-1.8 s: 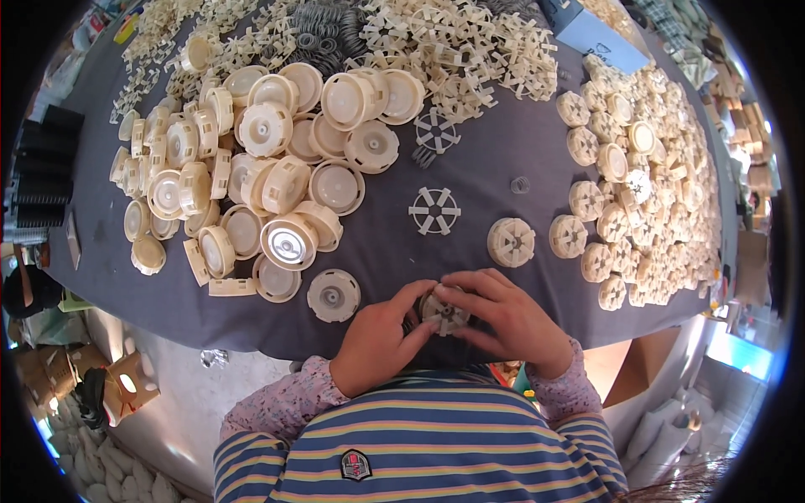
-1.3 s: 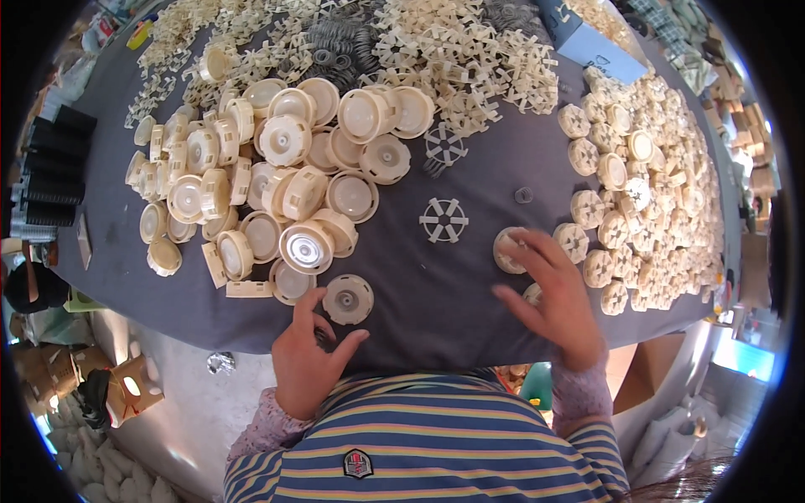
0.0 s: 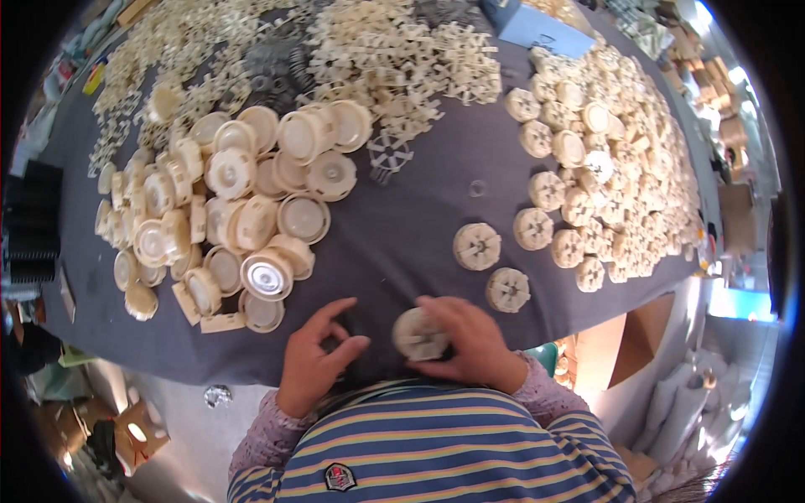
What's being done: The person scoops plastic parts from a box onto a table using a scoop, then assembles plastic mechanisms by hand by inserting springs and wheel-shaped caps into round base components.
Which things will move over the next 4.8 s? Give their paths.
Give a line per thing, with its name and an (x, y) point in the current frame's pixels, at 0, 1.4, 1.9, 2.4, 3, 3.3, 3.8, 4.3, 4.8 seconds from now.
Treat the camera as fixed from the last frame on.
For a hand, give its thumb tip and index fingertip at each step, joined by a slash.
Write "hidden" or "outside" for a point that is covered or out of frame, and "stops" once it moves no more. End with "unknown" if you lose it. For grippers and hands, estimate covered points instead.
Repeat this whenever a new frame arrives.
assembled round plastic mechanism: (508, 290) (492, 291) (518, 261) (518, 261) (518, 261) (518, 261) (499, 276) (610, 133) hidden
round cream plastic base: (420, 334) (407, 319) (421, 324) (431, 326) (469, 254) (573, 202) hidden hidden hidden
round cream plastic base: hidden hidden hidden hidden hidden hidden (316, 155) (377, 237) (377, 237)
wheel-shaped plastic cap: (421, 334) (412, 315) (428, 318) (438, 321) (470, 254) (572, 203) hidden hidden hidden
bunch of metal coil springs: hidden (384, 358) hidden hidden (397, 299) (318, 230) hidden hidden hidden
left hand: (363, 343)/(356, 307) (399, 315)/(397, 281) (427, 352)/(417, 295) (422, 327)/(418, 284) (423, 296)/(430, 278) (353, 217)/(330, 182) (350, 183)/(312, 131) (381, 247)/(345, 180) (354, 272)/(313, 239)
right hand: (415, 366)/(423, 305) (461, 316)/(493, 264) (444, 334)/(429, 291) (437, 352)/(445, 283) (462, 278)/(489, 231) (551, 216)/(585, 195) (480, 311)/(476, 263) (590, 138)/(601, 119) (423, 176)/(427, 150)

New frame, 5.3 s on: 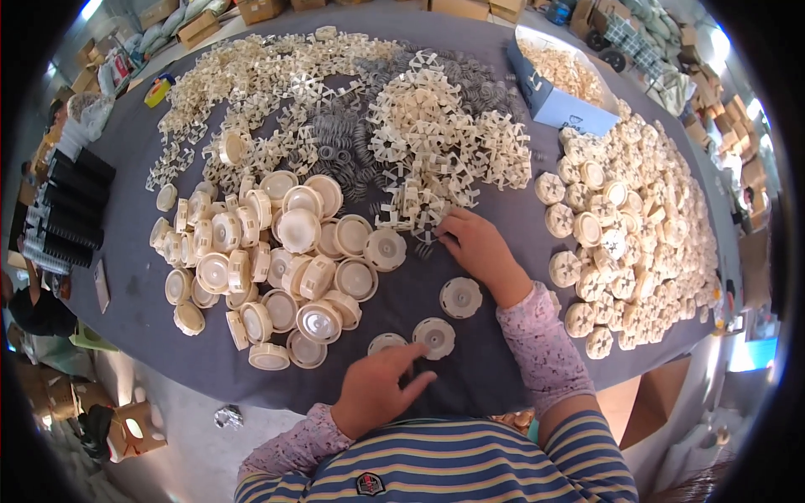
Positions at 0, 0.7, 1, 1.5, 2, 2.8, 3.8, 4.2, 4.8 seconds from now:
round cream plastic base: (460, 297) (457, 295) (461, 324) (466, 333) (469, 337) (493, 310) (514, 225) stops
wheel-shaped plastic cap: (433, 229) (492, 346) (492, 346) (493, 346) (502, 352) (489, 307) hidden hidden hidden
small metal coil spring: (503, 267) (503, 267) (490, 291) (466, 332) (469, 335) hidden hidden hidden hidden
small metal coil spring: (423, 250) (423, 250) (423, 250) (423, 250) (423, 250) (423, 250) (442, 310) (442, 314) (449, 317)
bunch of metal coil springs: hidden hidden hidden hidden hidden hidden (420, 323) (415, 323) (404, 330)
left hand: (433, 382)/(427, 348) (459, 324)/(447, 279) (460, 356)/(448, 306) (463, 359)/(455, 313) (459, 368)/(458, 317) (460, 361)/(457, 318) (442, 332)/(434, 308) (439, 326)/(439, 311) (446, 334)/(444, 324)
right hand: (446, 236)/(440, 226) (513, 308)/(514, 296) (490, 300)/(492, 281) (488, 366)/(491, 325) (508, 378)/(506, 340) (498, 329)/(504, 293) (457, 322)/(457, 306) (452, 325)/(458, 320) (461, 321)/(465, 319)

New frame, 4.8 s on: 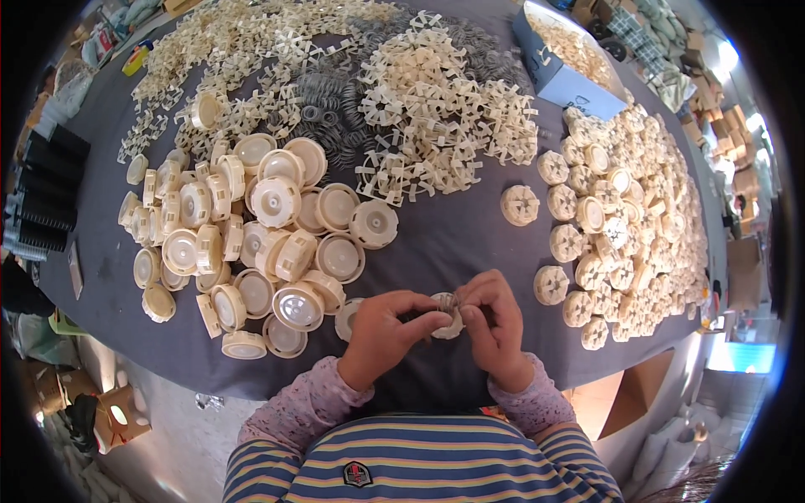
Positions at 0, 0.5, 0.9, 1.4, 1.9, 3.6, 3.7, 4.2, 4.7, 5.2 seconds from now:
round cream plastic base: (444, 317) (441, 315) (445, 315) (445, 315) (452, 359) (492, 335) (512, 326) (535, 318) stops
round cream plastic base: (352, 319) (352, 319) (352, 319) (352, 319) (352, 319) (352, 319) (352, 319) (418, 343) stops
wheel-shaped plastic cap: hidden hidden hidden (481, 261) (473, 303) (492, 335) (511, 325) hidden hidden hidden
wheel-shaped plastic cap: hidden hidden hidden (495, 275) (495, 275) (495, 275) (495, 275) (477, 301) stops
clump of wheel-shaped plastic caps: hidden hidden (432, 181) (448, 259) stops
bunch of metal coil springs: (397, 315) (387, 322) hidden hidden hidden hidden hidden (384, 368) hidden hidden
left hand: (443, 321)/(439, 309) (395, 283)/(419, 279) (436, 322)/(449, 313) (446, 347)/(433, 292) (438, 383)/(449, 339) (424, 377)/(423, 331) (413, 373)/(407, 325) (410, 362)/(407, 321) (390, 332)/(393, 317) (420, 375)/(417, 327)
right hand: (460, 307)/(465, 306) (449, 336)/(451, 319) (425, 203)/(448, 158) (483, 287)/(495, 238) (494, 336)/(489, 318) (485, 368)/(496, 332) (500, 355)/(514, 320) (473, 334)/(472, 318) (428, 366)/(432, 338) (472, 331)/(470, 306)

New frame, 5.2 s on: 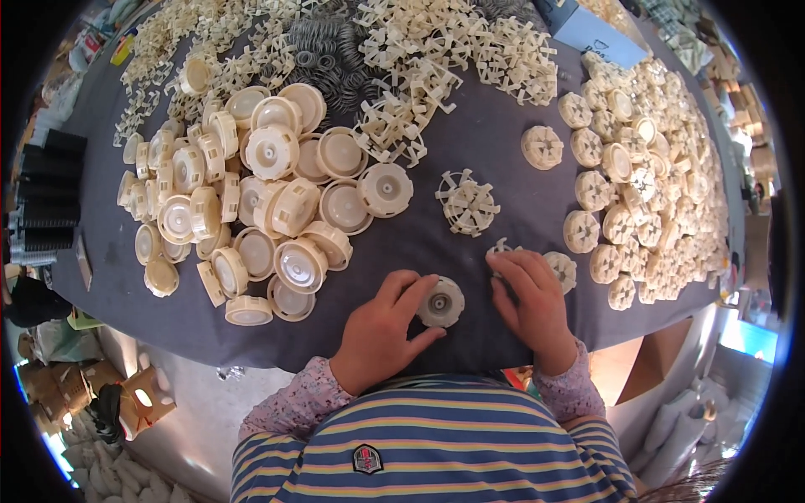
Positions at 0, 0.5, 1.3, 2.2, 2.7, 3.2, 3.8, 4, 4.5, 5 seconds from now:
round cream plastic base: (439, 302) (438, 307) (448, 312) (560, 198) stops
round cream plastic base: (385, 190) (385, 190) (385, 190) (441, 311) stops
wheel-shaped plastic cap: (502, 257) (496, 292) (449, 310) hidden hidden hidden hidden hidden hidden hidden
clump of wheel-shaped plastic caps: (467, 202) (467, 202) (467, 202) (481, 248) (488, 233) hidden hidden hidden hidden hidden
wheel-shaped plastic cap: hidden hidden hidden hidden hidden (439, 212) (404, 208) stops
bunch of metal coil springs: hidden hidden hidden hidden hidden hidden (445, 248) (444, 247) (449, 254) (406, 259)
left hand: (438, 334)/(434, 281) (436, 339)/(429, 282) (435, 322)/(434, 286) (447, 324)/(452, 284) (479, 261)/(476, 220) (440, 208)/(435, 213) (414, 220)/(427, 204) (441, 240)/(458, 231) (456, 249)/(465, 236) (392, 235)/(413, 226)
right hand: (495, 285)/(492, 257) (503, 306)/(508, 262) (462, 329)/(469, 279) (497, 236)/(498, 228) (506, 229)/(505, 221) (495, 240)/(516, 181) (449, 270)/(462, 233) (466, 266)/(475, 237) (474, 272)/(484, 240) (457, 325)/(452, 309)

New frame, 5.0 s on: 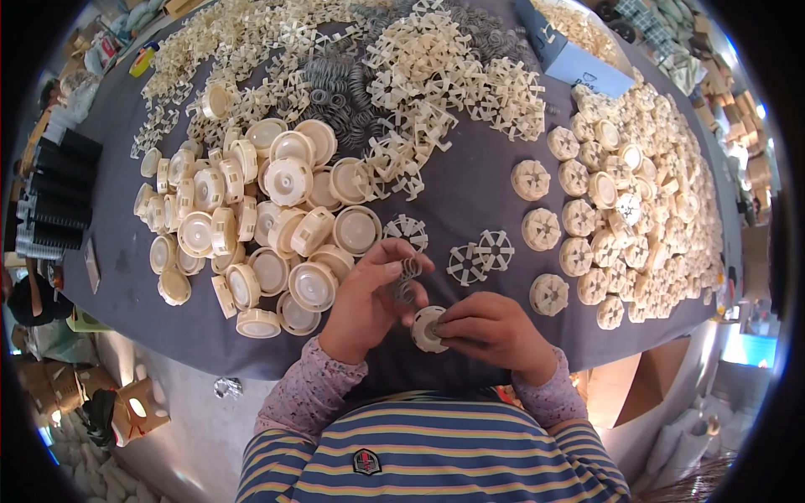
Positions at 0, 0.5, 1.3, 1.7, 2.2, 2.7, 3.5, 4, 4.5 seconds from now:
round cream plastic base: (431, 328) (434, 329) (435, 331) (438, 330) (545, 255) stops
round cream plastic base: (312, 285) (312, 285) (312, 285) (312, 285) (314, 284) (429, 321) (428, 323) (428, 324) (436, 322)
wheel-shaped plastic cap: (494, 250) (497, 246) (463, 317) (434, 328) hidden hidden hidden hidden hidden
wheel-shaped plastic cap: (467, 263) (467, 263) (467, 263) (467, 263) (467, 263) (469, 286) (471, 277) stops
bunch of metal coil springs: (405, 282) hidden hidden hidden (307, 314) (337, 320) (385, 329) hidden hidden
left hand: (393, 260)/(412, 253) (392, 343)/(396, 334) (432, 354)/(435, 312) (426, 346)/(420, 303) (331, 309)/(295, 261) (410, 342)/(403, 308) (420, 334)/(418, 301) (427, 354)/(421, 304) (433, 347)/(430, 309)
right hand: (450, 342)/(446, 327) (496, 272)/(505, 226) (480, 340)/(472, 292) (454, 354)/(434, 317) (488, 295)/(499, 247) (476, 287)/(480, 281) (453, 334)/(443, 309) (446, 339)/(443, 326) (477, 306)/(478, 260)

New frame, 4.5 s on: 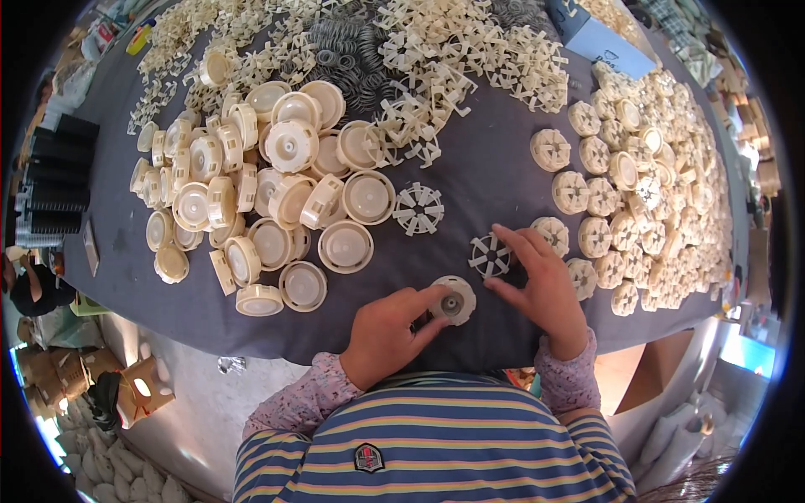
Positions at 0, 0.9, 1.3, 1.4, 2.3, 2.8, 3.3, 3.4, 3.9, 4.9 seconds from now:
round cream plastic base: (452, 301) (455, 303) (512, 278) (529, 271) stops
round cream plastic base: (345, 246) (345, 246) (345, 246) (353, 248) (397, 277) (397, 277) (397, 277) (397, 277) (397, 277) (409, 287)
wheel-shaped plastic cap: (491, 255) (453, 303) hidden hidden hidden hidden hidden hidden hidden hidden
wheel-shaped plastic cap: (418, 209) (418, 209) (418, 209) (420, 207) (452, 247) (452, 247) (452, 247) (452, 247) (452, 247) (464, 252)
bunch of metal coil springs: hidden hidden hidden hidden (399, 328) (407, 313) (398, 320) (404, 317) hidden hidden
left hand: (445, 326)/(443, 285) (447, 320)/(440, 274) (372, 280)/(328, 230) (366, 272)/(321, 220) (394, 291)/(417, 258) (398, 293)/(414, 302) (386, 295)/(404, 307) (393, 304)/(404, 304) (402, 319)/(403, 313) (410, 313)/(397, 267)
right hand: (493, 284)/(496, 235) (455, 334)/(464, 287) (463, 272)/(478, 216) (427, 247)/(433, 190) (416, 336)/(407, 302) (433, 316)/(427, 291) (429, 347)/(425, 329) (424, 333)/(421, 303) (448, 295)/(455, 277) (462, 273)/(479, 231)

